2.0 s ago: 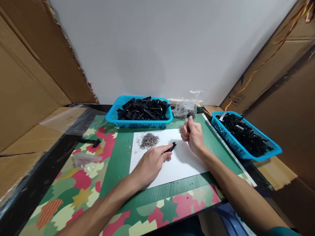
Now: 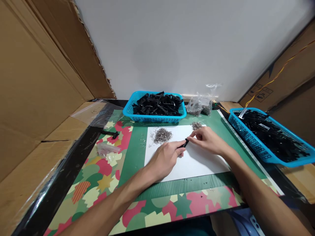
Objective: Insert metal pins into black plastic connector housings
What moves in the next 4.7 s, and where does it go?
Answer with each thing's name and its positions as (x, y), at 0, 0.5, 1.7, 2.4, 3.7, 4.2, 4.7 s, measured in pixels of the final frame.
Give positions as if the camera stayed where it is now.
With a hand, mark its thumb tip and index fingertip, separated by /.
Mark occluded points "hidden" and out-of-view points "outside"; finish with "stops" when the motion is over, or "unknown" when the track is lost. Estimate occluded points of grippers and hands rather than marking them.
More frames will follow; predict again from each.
black plastic connector housing: (184, 144) (186, 146) (186, 146) (185, 147) (159, 133) (156, 131) (153, 130)
left hand: (183, 148)/(189, 143) (185, 152)/(191, 146) (185, 151)/(189, 144) (185, 150)/(189, 144) (160, 130)/(159, 131) (159, 130)/(157, 131) (157, 130)/(156, 131)
right hand: (186, 138)/(191, 145) (206, 113)/(202, 133) (198, 116)/(198, 134) (195, 121)/(198, 137) (174, 141)/(169, 142) (175, 143)/(168, 142) (177, 144)/(169, 142)

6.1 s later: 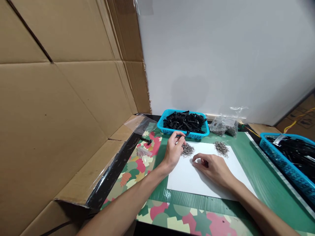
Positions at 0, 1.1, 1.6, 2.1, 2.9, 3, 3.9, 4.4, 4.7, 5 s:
black plastic connector housing: (180, 136) (191, 140) (198, 152) (199, 151) (198, 147) (194, 145) (199, 148) (200, 148) (201, 149) (202, 146)
left hand: (186, 137)/(185, 137) (198, 147)/(199, 147) (204, 156)/(203, 161) (207, 156)/(205, 160) (205, 149)/(202, 152) (203, 147)/(199, 150) (207, 150)/(201, 155) (204, 147)/(199, 153) (204, 147)/(199, 153) (204, 147)/(202, 151)
right hand: (195, 163)/(193, 162) (199, 166)/(198, 170) (205, 155)/(206, 160) (205, 152)/(206, 158) (205, 147)/(203, 152) (204, 147)/(204, 152) (202, 153)/(202, 156) (202, 152)/(201, 155) (203, 151)/(202, 153) (205, 149)/(205, 154)

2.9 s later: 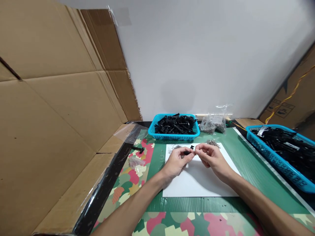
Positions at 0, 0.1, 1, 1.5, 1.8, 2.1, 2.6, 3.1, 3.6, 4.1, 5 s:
black plastic connector housing: (190, 150) (186, 149) (191, 151) (191, 151) (192, 152) (193, 149) (194, 148) (194, 148) (194, 149) (196, 153) (191, 154)
left hand: (196, 152)/(195, 154) (194, 149)/(192, 153) (197, 152)/(193, 158) (195, 150)/(191, 156) (195, 150)/(191, 156) (195, 150)/(194, 153) (197, 155)/(197, 146) (198, 156)/(201, 147) (197, 157)/(201, 148) (196, 154)/(198, 150) (193, 151)/(191, 153)
right hand: (195, 150)/(195, 154) (195, 150)/(196, 154) (194, 156)/(195, 158) (194, 155)/(194, 158) (194, 153)/(194, 156) (197, 152)/(198, 156) (201, 155)/(198, 159) (201, 156)/(195, 159) (199, 157)/(195, 163) (199, 156)/(194, 153) (196, 156)/(192, 155)

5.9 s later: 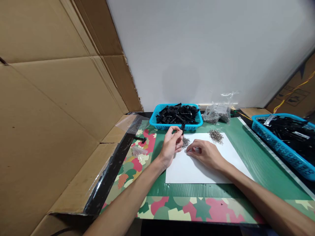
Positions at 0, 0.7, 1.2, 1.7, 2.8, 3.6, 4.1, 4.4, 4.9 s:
black plastic connector housing: (183, 128) (190, 134) (192, 136) (191, 136) (185, 138) (197, 134) stops
left hand: (185, 130)/(179, 132) (197, 140)/(193, 145) (197, 140)/(194, 145) (197, 138)/(191, 144) (196, 139)/(195, 134) (197, 140)/(198, 138) (198, 140)/(198, 136) (197, 140)/(199, 136) (197, 140)/(199, 140)
right hand: (188, 152)/(187, 153) (196, 141)/(197, 145) (197, 144)/(195, 144) (199, 144)/(194, 141) (203, 141)/(199, 142) (202, 142)/(199, 143) (203, 142)/(199, 143) stops

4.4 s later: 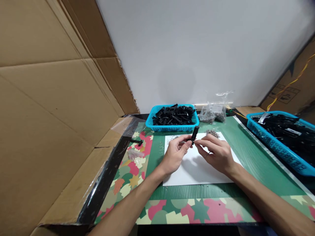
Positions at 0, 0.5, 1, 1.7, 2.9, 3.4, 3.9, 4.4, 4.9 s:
black plastic connector housing: (194, 135) (194, 136) (189, 144) (199, 149) (203, 160) (206, 157) (198, 142) hidden hidden
left hand: (193, 141)/(195, 136) (193, 141)/(196, 140) (189, 137)/(192, 150) (197, 151)/(197, 149) (203, 162)/(204, 163) (203, 159)/(203, 157) (192, 146)/(194, 141) (186, 145)/(195, 139) (179, 145)/(187, 147)
right hand: (199, 143)/(195, 145) (198, 144)/(193, 146) (198, 143)/(194, 145) (216, 131)/(205, 145) (201, 132)/(207, 154) (214, 127)/(213, 150) (214, 128)/(216, 139) (247, 123)/(244, 129) unknown

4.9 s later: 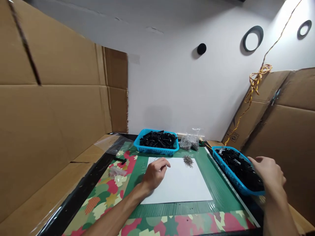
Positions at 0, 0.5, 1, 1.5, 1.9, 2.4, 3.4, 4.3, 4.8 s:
black plastic connector housing: hidden hidden (168, 152) (175, 164) (174, 163) (178, 165) (180, 167) stops
left hand: (164, 166)/(170, 168) (154, 162)/(160, 165) (158, 155)/(161, 154) (174, 162)/(173, 166) (174, 165)/(171, 164) (176, 167)/(175, 167) (178, 169)/(181, 169) stops

